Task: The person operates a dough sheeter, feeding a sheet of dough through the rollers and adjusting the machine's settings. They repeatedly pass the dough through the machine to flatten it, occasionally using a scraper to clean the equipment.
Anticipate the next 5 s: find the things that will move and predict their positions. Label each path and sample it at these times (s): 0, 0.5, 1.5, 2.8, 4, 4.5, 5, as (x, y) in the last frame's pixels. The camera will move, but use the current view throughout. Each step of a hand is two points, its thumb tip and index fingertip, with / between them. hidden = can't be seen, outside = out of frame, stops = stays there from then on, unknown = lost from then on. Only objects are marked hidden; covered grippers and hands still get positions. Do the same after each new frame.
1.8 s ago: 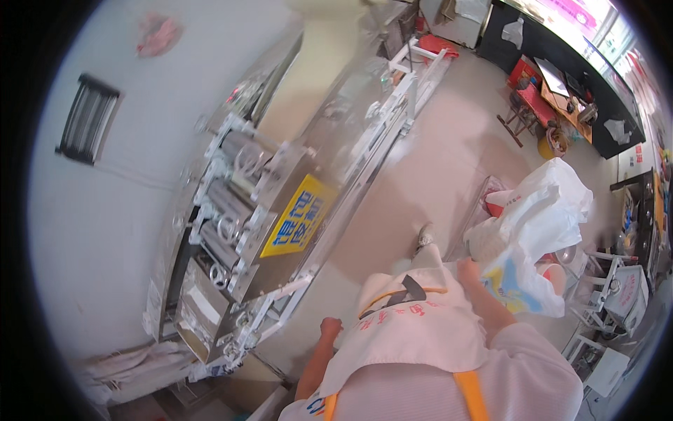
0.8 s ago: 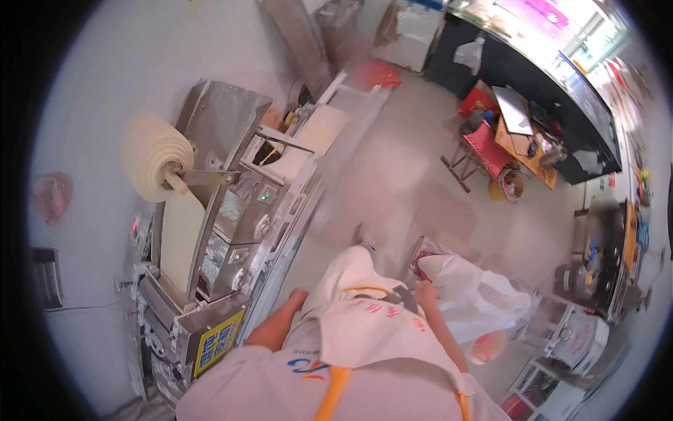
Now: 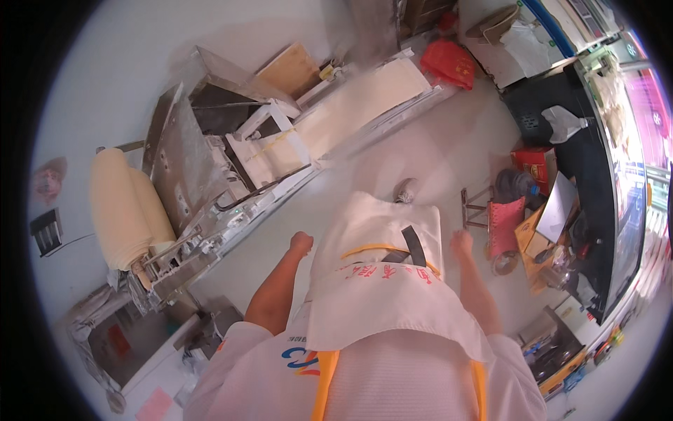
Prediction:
left hand: (313, 238)/(311, 243) (367, 199)/(356, 209) (390, 195)/(379, 205) (391, 198)/(382, 208) stops
right hand: (452, 237)/(454, 236) (458, 173)/(459, 176) (455, 166)/(455, 162) stops

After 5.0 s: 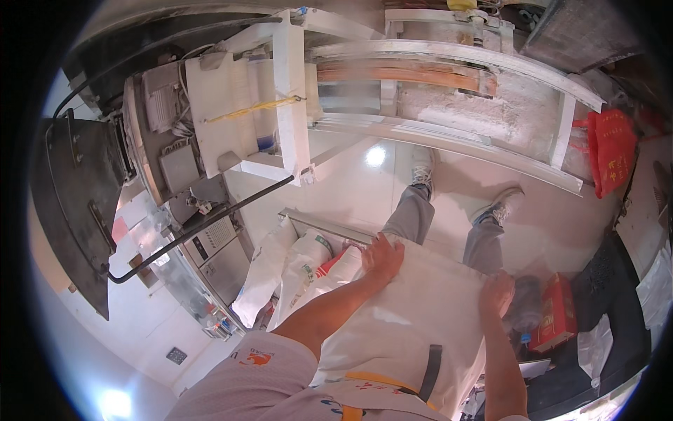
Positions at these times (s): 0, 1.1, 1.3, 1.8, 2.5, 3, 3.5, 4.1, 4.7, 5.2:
left hand: (397, 243)/(380, 240) (396, 243)/(380, 240) (397, 243)/(378, 237) (401, 238)/(382, 232) (361, 279)/(363, 290) (376, 304)/(381, 310) (322, 284)/(328, 290) (270, 286)/(279, 288) (237, 260)/(242, 261) (198, 222)/(202, 222)
right hand: (492, 279)/(500, 272) (493, 280)/(500, 273) (493, 279)/(499, 273) (497, 272)/(504, 268) (538, 265)/(545, 259) (539, 220)/(545, 213) (379, 205)/(391, 195) (265, 175)/(272, 171) (238, 166)/(243, 163) (236, 172)/(242, 170)

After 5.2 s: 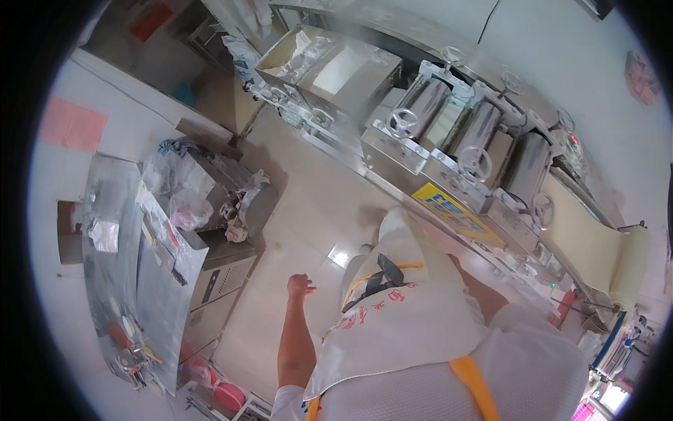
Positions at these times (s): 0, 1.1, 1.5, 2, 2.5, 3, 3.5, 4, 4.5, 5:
left hand: (307, 277)/(309, 278) (358, 95)/(355, 98) (380, 95)/(373, 96) stops
right hand: (442, 265)/(445, 265) (508, 305)/(503, 302) (552, 265)/(555, 269) (550, 268)/(558, 269) stops

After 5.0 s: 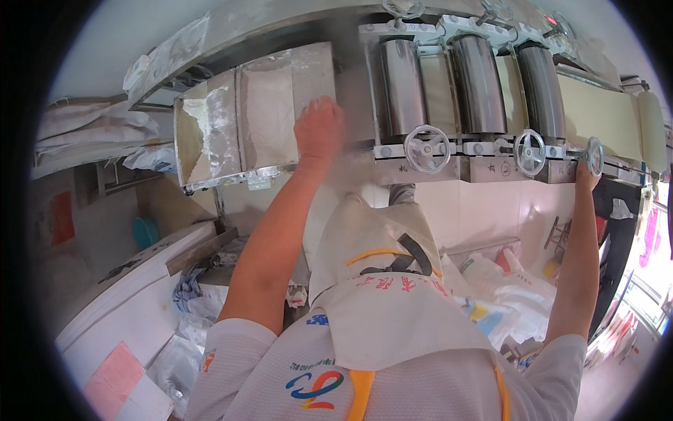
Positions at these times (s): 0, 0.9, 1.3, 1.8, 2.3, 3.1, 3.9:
left hand: (334, 105)/(328, 110) (331, 105)/(325, 111) (333, 105)/(326, 110) (333, 110)/(328, 112) (344, 108)/(339, 105) (346, 123)/(340, 116) (338, 123)/(334, 121)
right hand: (583, 155)/(588, 152) (583, 153)/(586, 151) (582, 153)/(587, 151) (577, 142)/(588, 134) (595, 148)/(601, 149) (589, 161)/(573, 157) (597, 163)/(588, 164)

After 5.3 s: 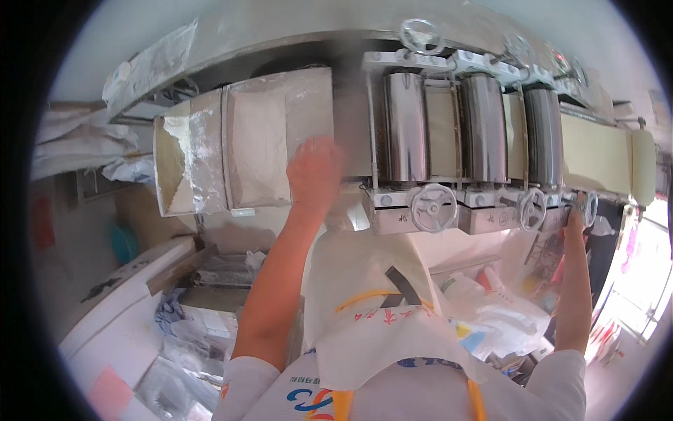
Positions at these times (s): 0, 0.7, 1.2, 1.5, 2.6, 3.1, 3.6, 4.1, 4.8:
left hand: (332, 143)/(327, 148) (330, 138)/(323, 146) (331, 137)/(322, 143) (329, 138)/(321, 144) (329, 138)/(321, 143) (328, 137)/(320, 144) (318, 139)/(310, 146) (316, 137)/(307, 144) (319, 140)/(313, 145)
right hand: (578, 194)/(576, 196) (574, 194)/(576, 192) (571, 190)/(576, 187) (571, 190)/(574, 189) (572, 191)/(573, 189) (570, 189)/(574, 186) (563, 189)/(565, 188) (563, 193)/(565, 187) (564, 187)/(568, 186)

